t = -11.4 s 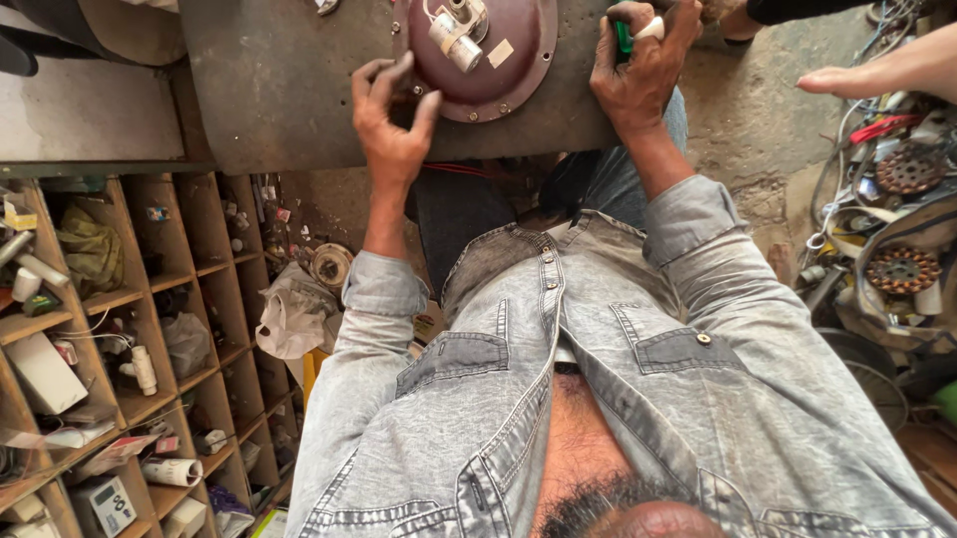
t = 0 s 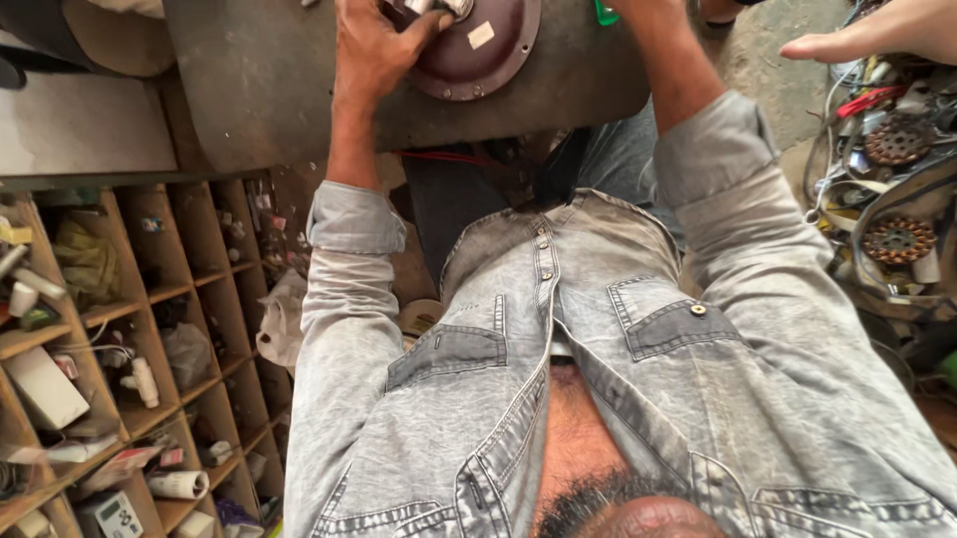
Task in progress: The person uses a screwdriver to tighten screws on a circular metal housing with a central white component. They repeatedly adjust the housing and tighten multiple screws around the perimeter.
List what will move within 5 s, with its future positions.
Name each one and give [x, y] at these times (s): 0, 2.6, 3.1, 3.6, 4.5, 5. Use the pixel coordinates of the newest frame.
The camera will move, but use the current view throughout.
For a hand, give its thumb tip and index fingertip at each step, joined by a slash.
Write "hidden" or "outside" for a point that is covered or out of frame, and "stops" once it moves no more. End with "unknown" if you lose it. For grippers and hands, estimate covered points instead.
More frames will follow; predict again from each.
round maroon metal motor housing with white capacitor: [467, 33] hidden hidden [471, 31] outside outside
small yellow-handled screwdriver: hidden hidden [501, 36] [497, 30] [505, 18] [510, 18]

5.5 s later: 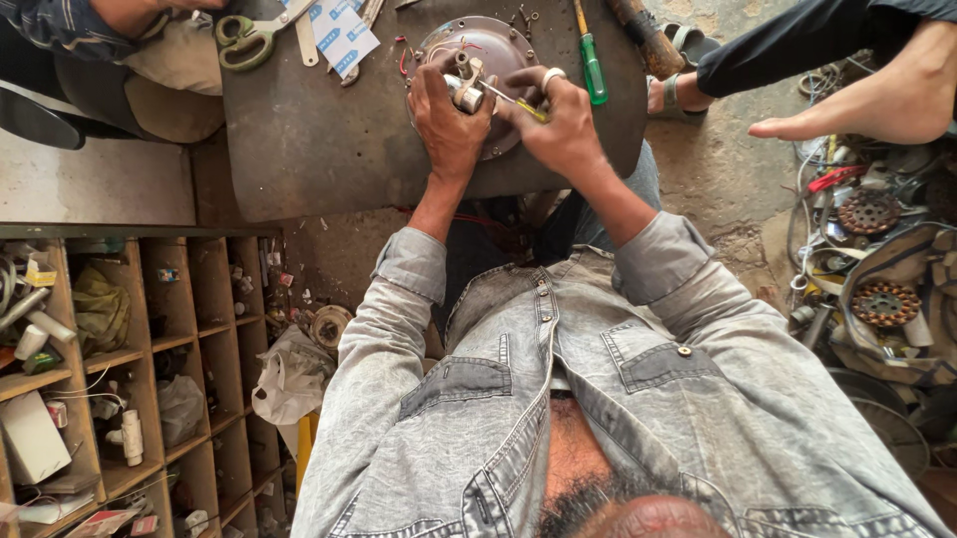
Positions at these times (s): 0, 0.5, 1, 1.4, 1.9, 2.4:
round maroon metal motor housing with white capacitor: [478, 82] [479, 81] [476, 81] [478, 84] [479, 101] [484, 109]
left hand: [494, 82]/[454, 60] [491, 84]/[448, 64] [490, 85]/[450, 55] [489, 88]/[445, 57] [489, 92]/[444, 70] [490, 91]/[430, 57]

